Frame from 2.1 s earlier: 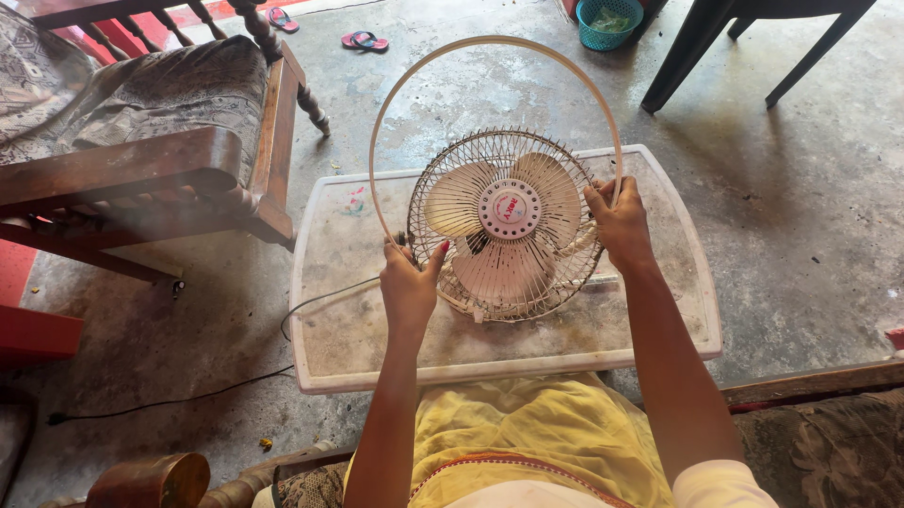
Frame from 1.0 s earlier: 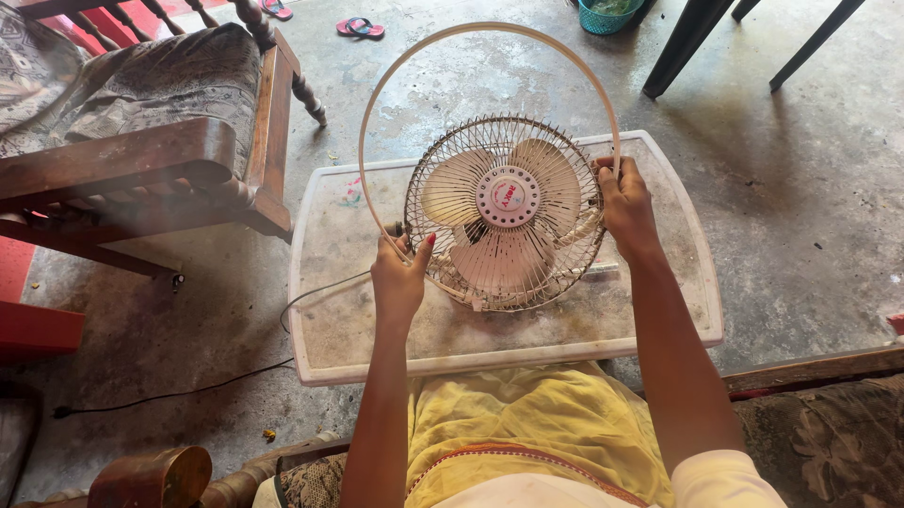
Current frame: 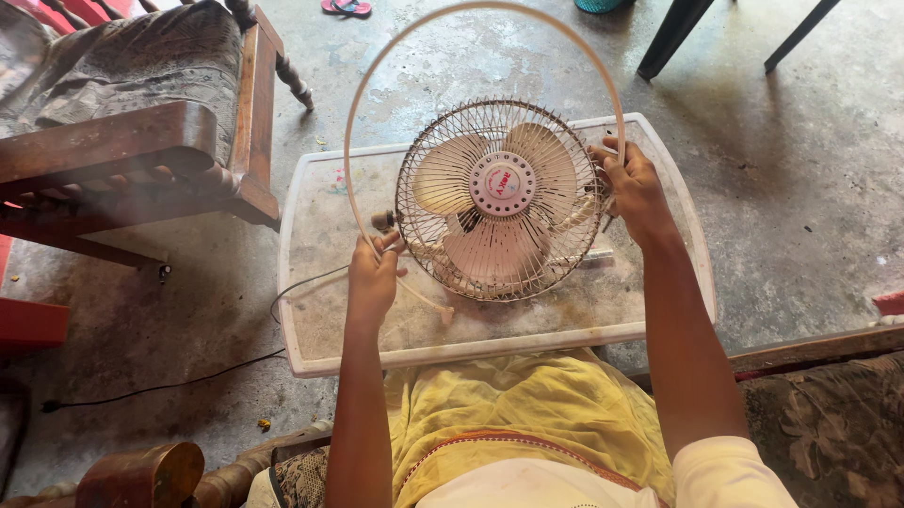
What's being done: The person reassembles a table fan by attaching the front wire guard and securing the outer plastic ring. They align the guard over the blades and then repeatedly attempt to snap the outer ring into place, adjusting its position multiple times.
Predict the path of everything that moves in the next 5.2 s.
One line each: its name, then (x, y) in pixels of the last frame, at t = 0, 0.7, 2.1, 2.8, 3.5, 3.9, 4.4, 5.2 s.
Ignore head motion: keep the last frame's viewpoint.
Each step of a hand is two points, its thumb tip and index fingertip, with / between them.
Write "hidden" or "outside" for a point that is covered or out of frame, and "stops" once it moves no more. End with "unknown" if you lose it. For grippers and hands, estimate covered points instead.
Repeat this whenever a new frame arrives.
beige plastic fan ring: (484, 4) (482, 30) (489, 76) (488, 79) (489, 89) stops
left hand: (392, 249)/(388, 244) (380, 261)/(380, 250) (385, 251)/(379, 243) (390, 238)/(377, 220) (404, 257)/(388, 234) (416, 266)/(386, 230) stops
right hand: (608, 156)/(601, 142) (628, 169)/(629, 145) (616, 200)/(612, 189) (615, 202)/(617, 189) (622, 198)/(624, 188) (606, 206)/(616, 190) (599, 208)/(613, 190) (596, 207)/(616, 193)

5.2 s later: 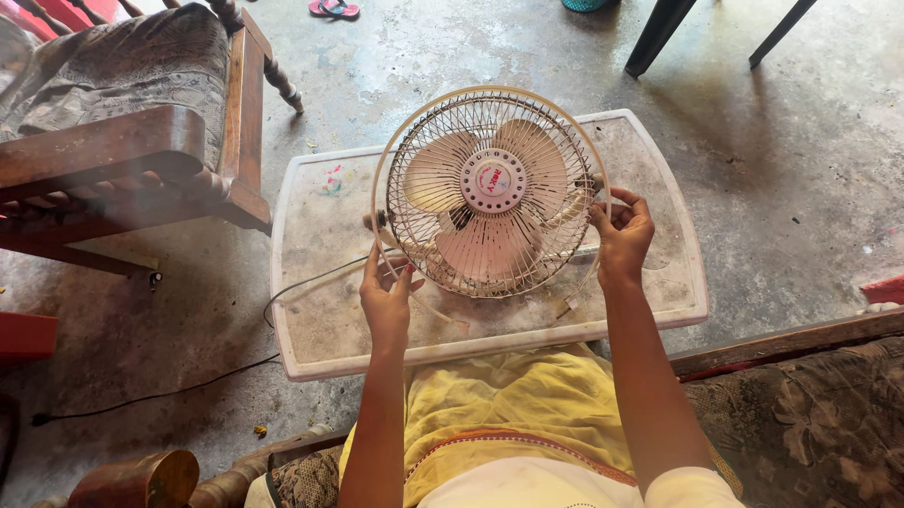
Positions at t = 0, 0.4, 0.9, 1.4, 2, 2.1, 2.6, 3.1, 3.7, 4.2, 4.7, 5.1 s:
left hand: (412, 268)/(380, 238) (412, 263)/(381, 232) (412, 261)/(380, 232) (393, 257)/(381, 235) (389, 258)/(385, 239) (388, 258)/(384, 239) (384, 254)/(379, 235) (378, 253)/(375, 234) (379, 253)/(374, 233) (388, 256)/(380, 235) (401, 258)/(388, 234) (411, 255)/(393, 232)
right hand: (590, 206)/(609, 191) (591, 208)/(610, 192) (601, 204)/(615, 191) (617, 204)/(616, 196) (619, 203)/(617, 194) (620, 202)/(619, 194) (624, 203)/(622, 194) (625, 208)/(624, 198) (624, 208)/(623, 199) (619, 214)/(619, 205) (611, 218)/(612, 209) (604, 222)/(608, 212)

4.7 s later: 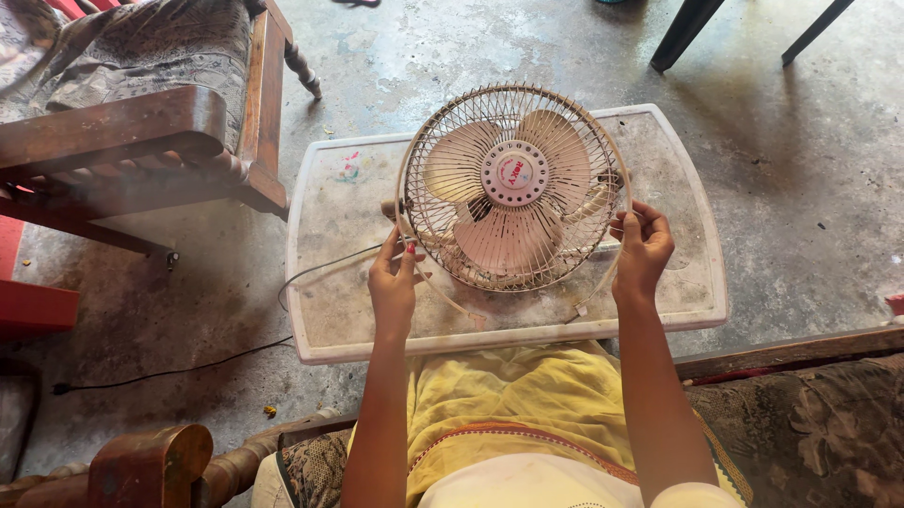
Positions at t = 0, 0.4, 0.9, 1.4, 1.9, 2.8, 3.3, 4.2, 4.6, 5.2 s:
beige plastic fan ring: (508, 86) (507, 85) (512, 85) (510, 86) (511, 84) (509, 83) (509, 85) (518, 54) (490, 66) (438, 397)
left hand: (413, 247)/(401, 223) (423, 245)/(406, 221) (424, 244)/(405, 220) (428, 251)/(409, 219) (432, 256)/(413, 219) (437, 259)/(418, 228) (443, 267)/(422, 238) (431, 271)/(412, 245) (412, 293)/(403, 275) (396, 196)/(406, 195)
right hand: (629, 214)/(631, 205) (622, 218)/(626, 209) (613, 224)/(620, 199) (607, 227)/(613, 204) (606, 231)/(614, 206) (605, 239)/(613, 211) (601, 247)/(609, 221) (631, 230)/(639, 206) (649, 211)/(657, 181) (604, 194)/(620, 153)

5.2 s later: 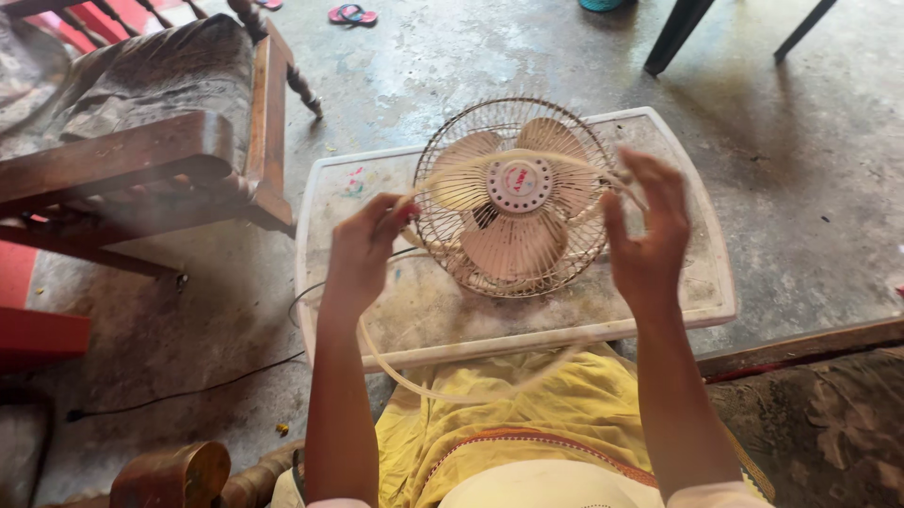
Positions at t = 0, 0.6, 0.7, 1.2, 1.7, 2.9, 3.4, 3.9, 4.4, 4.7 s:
beige plastic fan ring: (455, 399) (439, 287) (449, 286) (488, 305) (500, 299) (504, 299) (501, 297) (452, 289) (432, 279) (429, 275)
left hand: (405, 206)/(414, 205) (373, 186)/(394, 190) (374, 194)/(394, 196) (395, 243)/(376, 223) (411, 244)/(393, 222) (420, 231)/(403, 214) (415, 224)/(400, 210) (388, 178)/(388, 164) (401, 142)/(407, 131) (410, 130)/(411, 122)
right hand: (606, 194)/(619, 155) (652, 241)/(647, 220) (636, 247)/(646, 219) (618, 224)/(629, 197) (619, 214)/(630, 185) (619, 203)/(631, 182) (623, 211)/(636, 191) (626, 216)/(632, 198) (618, 220)/(640, 191) (621, 201)/(623, 191)

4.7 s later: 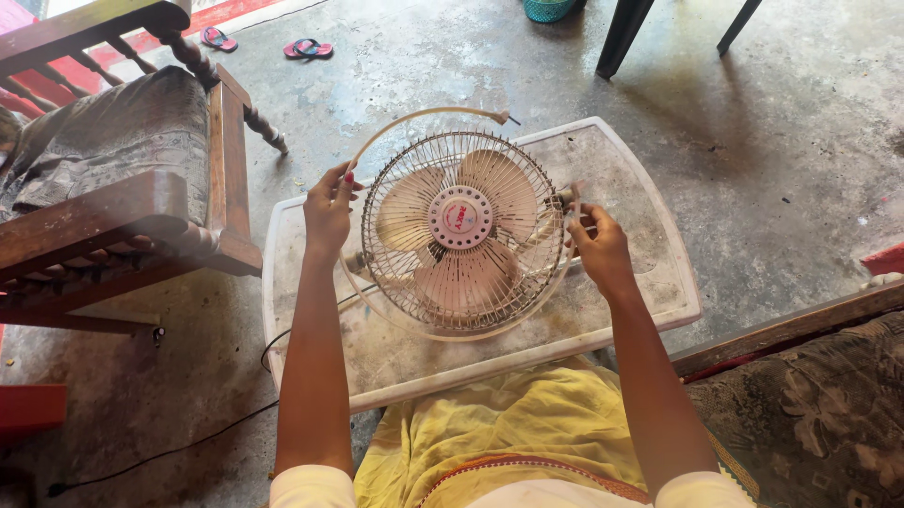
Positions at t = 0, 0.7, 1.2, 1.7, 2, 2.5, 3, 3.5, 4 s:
beige plastic fan ring: (388, 319) (380, 297) (382, 297) (385, 295) (384, 301) (397, 316) (417, 313) (412, 335) (425, 330)
left hand: (352, 175)/(354, 165) (372, 160)/(381, 149) (379, 164)/(386, 155) (380, 163)/(388, 153) (374, 161)/(382, 151) (344, 172)/(350, 161) (344, 201)/(345, 187) (332, 229)/(333, 213) (350, 211)/(354, 200)
right hand: (571, 222)/(573, 211) (567, 218)/(567, 200) (563, 215)/(564, 188) (566, 198)/(564, 179) (572, 226)/(568, 201) (603, 203)/(604, 194) (600, 220)/(601, 196) (578, 223)/(578, 209) (563, 220)/(569, 197)

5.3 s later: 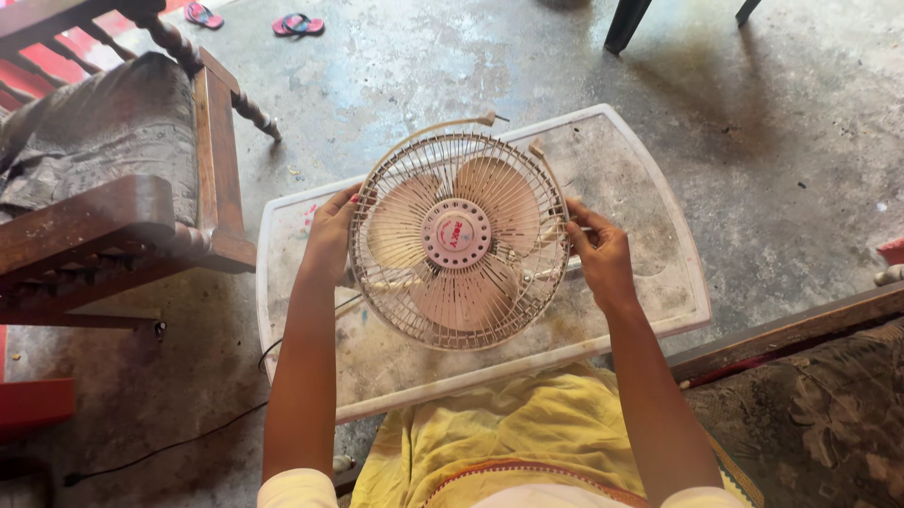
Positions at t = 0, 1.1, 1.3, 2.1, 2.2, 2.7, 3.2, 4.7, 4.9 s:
beige plastic fan ring: (410, 336) (412, 331) (409, 333) (407, 331) (405, 332) (402, 323) (399, 319) (403, 326) (405, 328)
table fan with wire guard: (456, 236) (463, 231) (458, 235) (457, 231) (455, 234) (462, 254) (466, 265) stops
left hand: (356, 199)/(367, 187) (380, 168)/(386, 169) (387, 161)/(392, 162) (402, 152)/(405, 159) (404, 152)/(407, 159) (404, 159)/(401, 159) (406, 165)/(401, 159) (407, 157)/(403, 156) (408, 156)/(405, 156)
right hand: (565, 226)/(566, 202) (567, 221)/(567, 198) (563, 224)/(563, 200) (562, 218)/(561, 198) (562, 218)/(560, 196) (562, 219)/(561, 207) (563, 217)/(561, 203) (523, 276)/(553, 201) (524, 275)/(553, 201)

